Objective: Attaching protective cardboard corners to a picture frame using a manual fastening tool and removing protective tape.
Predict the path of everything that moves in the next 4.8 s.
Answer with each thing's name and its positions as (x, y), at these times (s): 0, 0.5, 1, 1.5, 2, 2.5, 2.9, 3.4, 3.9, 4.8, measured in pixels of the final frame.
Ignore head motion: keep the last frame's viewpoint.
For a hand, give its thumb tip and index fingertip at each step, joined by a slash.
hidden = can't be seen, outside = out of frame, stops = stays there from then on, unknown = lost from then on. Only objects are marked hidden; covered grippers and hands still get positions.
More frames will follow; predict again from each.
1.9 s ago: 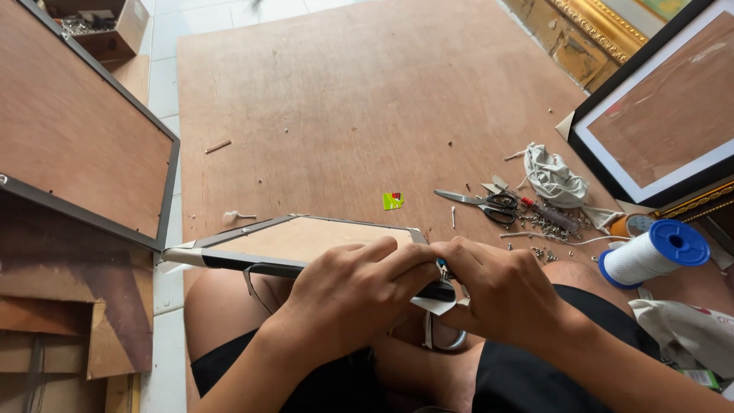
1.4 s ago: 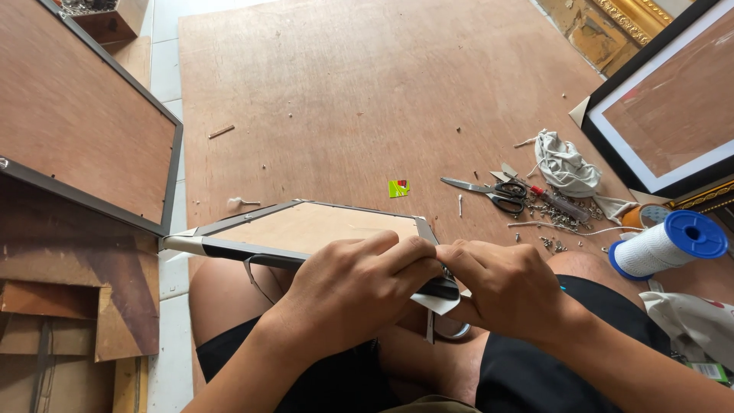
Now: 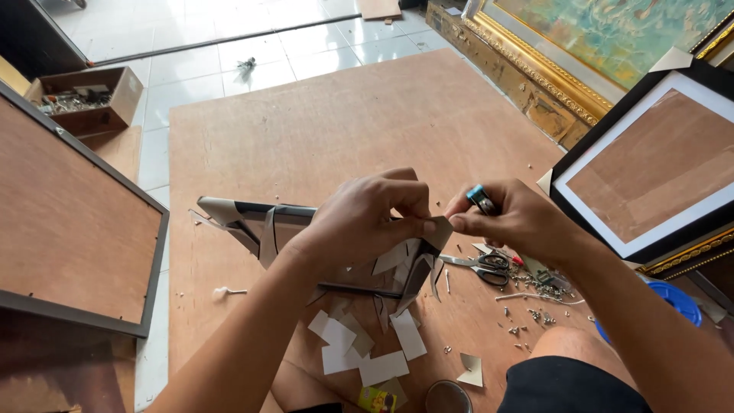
black picture frame with white mat: (333, 255) (349, 248) (341, 247) (348, 250) (317, 256) (303, 287) (287, 347) (295, 369) (296, 369) (293, 284)
metal stapler with blue tip: (482, 202) (492, 256) (468, 239) (474, 255) (519, 348) outside hidden outside outside hidden
white protective tape strips: (268, 235) (271, 210) (232, 213) (272, 213) (270, 243) (258, 284) (238, 373) outside outside (250, 286)
cardboard corner protector: (437, 232) (437, 204) (431, 208) (432, 196) (434, 215) (436, 253) (431, 345) (433, 409) (432, 410) (428, 252)
left hand: (431, 223)/(414, 228) (424, 202)/(412, 202) (425, 200)/(413, 199) (422, 195)/(417, 189) (436, 211)/(417, 207) (443, 268)/(419, 247) (433, 361)/(412, 333) outside/(409, 392) outside/(408, 394) (409, 339)/(386, 283)
right hand: (453, 228)/(459, 222) (461, 196)/(458, 202) (437, 197)/(443, 186) (431, 208)/(435, 191) (457, 226)/(455, 199) (464, 233)/(460, 256) (424, 370)/(414, 315) outside/(406, 387) outside/(406, 387) (433, 278)/(429, 260)

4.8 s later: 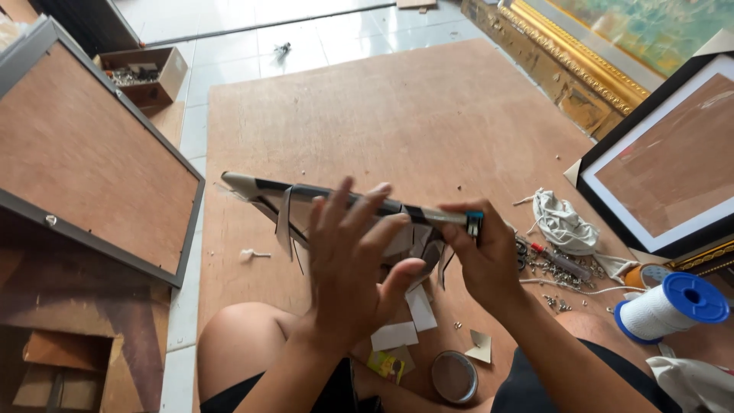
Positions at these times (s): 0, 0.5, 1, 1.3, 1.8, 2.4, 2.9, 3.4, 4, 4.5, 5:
black picture frame with white mat: (321, 224) (403, 197) (384, 203) (393, 210) (401, 210) stops
metal stapler with blue tip: (474, 226) (532, 191) (475, 245) (471, 254) (468, 244) stops
white protective tape strips: (284, 224) (387, 156) (329, 168) (339, 177) (350, 189) (353, 196) (394, 198) (395, 198) (392, 194) (389, 187) (346, 176)
cardboard corner protector: (445, 217) (522, 172) (453, 133) (444, 144) (444, 153) stops
left hand: (420, 261)/(404, 217) (337, 214)/(316, 199) (329, 192)/(330, 217) (342, 198)/(334, 213) (350, 202)/(345, 211) (356, 233)/(340, 233) (405, 228)/(396, 236) (399, 220)/(405, 232) (384, 202)/(382, 220) (391, 196)/(410, 203) (351, 172)/(349, 179)
right hand: (447, 230)/(444, 214) (537, 163)/(532, 151) (466, 244)/(473, 225) (465, 249)/(468, 237) (454, 238)/(448, 227) (450, 237)/(447, 237) (426, 231)/(421, 231) (409, 250)/(397, 238) (428, 238)/(429, 232) (399, 224)/(397, 217) (418, 157)/(427, 149)

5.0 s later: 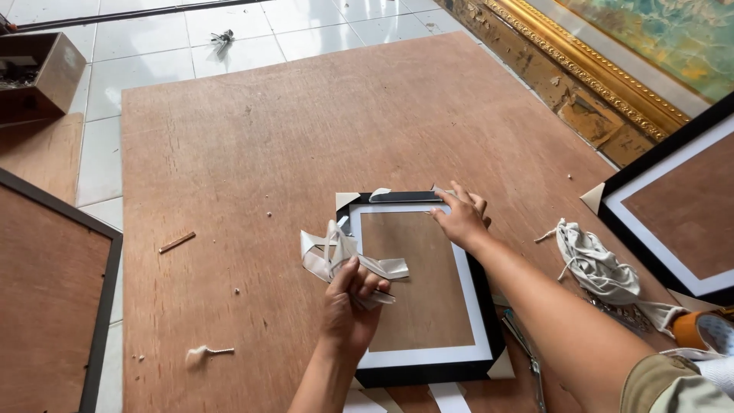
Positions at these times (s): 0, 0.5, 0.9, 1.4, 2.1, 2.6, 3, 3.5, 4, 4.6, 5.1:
white protective tape strips: (342, 258) (373, 269) (393, 282) (468, 306) (575, 299) (441, 342) (443, 351) (467, 293) (450, 308) (437, 301) (442, 315)
left hand: (352, 259)/(350, 271) (378, 292)/(403, 285) (414, 303)/(424, 325) (460, 362)/(442, 368) (451, 328)/(449, 317) (407, 325)/(429, 329) (425, 330)/(435, 333) (445, 317)/(452, 313) (475, 342)/(476, 330) (444, 332)/(434, 321) (434, 316)/(420, 305)
right hand: (431, 210)/(438, 195) (413, 307)/(406, 271) (458, 331)/(435, 328) (444, 317)/(427, 329) (560, 291)/(571, 319) (428, 352)/(414, 368) (435, 345)/(435, 313) (457, 297)/(439, 314) (456, 310)/(466, 317) (445, 331)/(449, 312) (458, 329)/(457, 317)

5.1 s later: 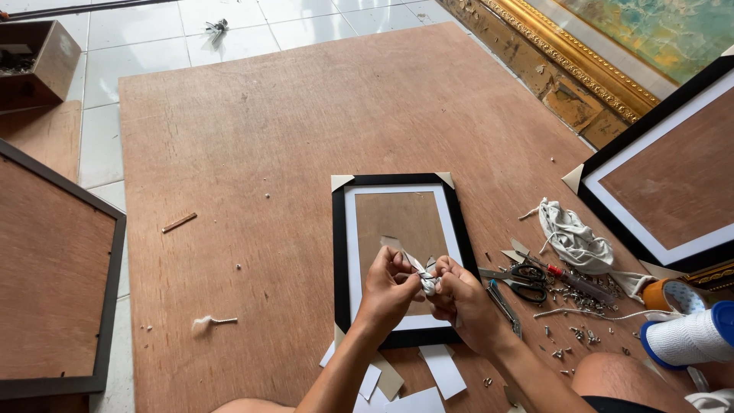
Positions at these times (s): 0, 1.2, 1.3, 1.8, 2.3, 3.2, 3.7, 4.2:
black picture frame with white mat: (405, 255) (405, 255) (405, 255) (405, 255) (405, 255) (405, 255) (429, 234) (583, 222)
white protective tape strips: (424, 275) (442, 261) (451, 261) hidden hidden hidden hidden hidden
cardboard corner protector: (445, 178) (445, 178) (445, 178) (445, 178) (445, 178) (445, 178) (500, 161) outside
left hand: (417, 277)/(405, 267) (426, 271)/(418, 268) (434, 279)/(426, 273) (388, 253)/(406, 261) (368, 246)/(387, 247) (323, 242)/(321, 251) (329, 233)/(339, 214) (474, 186)/(513, 183)
right hand: (439, 288)/(438, 277) (441, 266)/(436, 271) (445, 261)/(442, 267) (467, 269)/(465, 232) (460, 262)/(472, 232) (487, 259)/(488, 252) (517, 250)/(509, 255) (684, 284)/(664, 269)

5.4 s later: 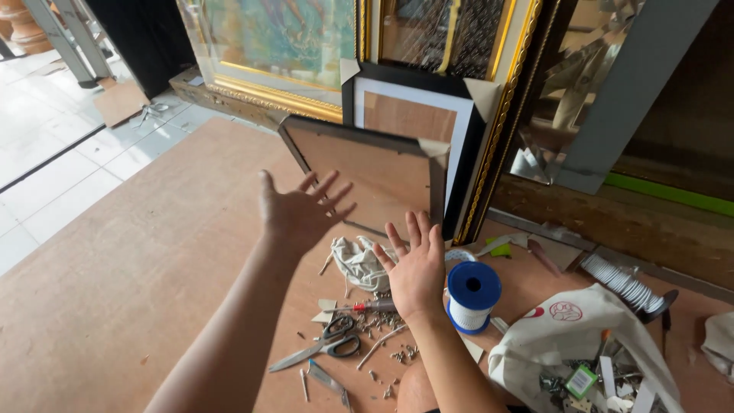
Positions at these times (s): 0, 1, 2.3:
left hand: (260, 167)/(311, 176) (370, 177)/(375, 201) outside
right hand: (439, 223)/(419, 209) (451, 244)/(419, 234) outside

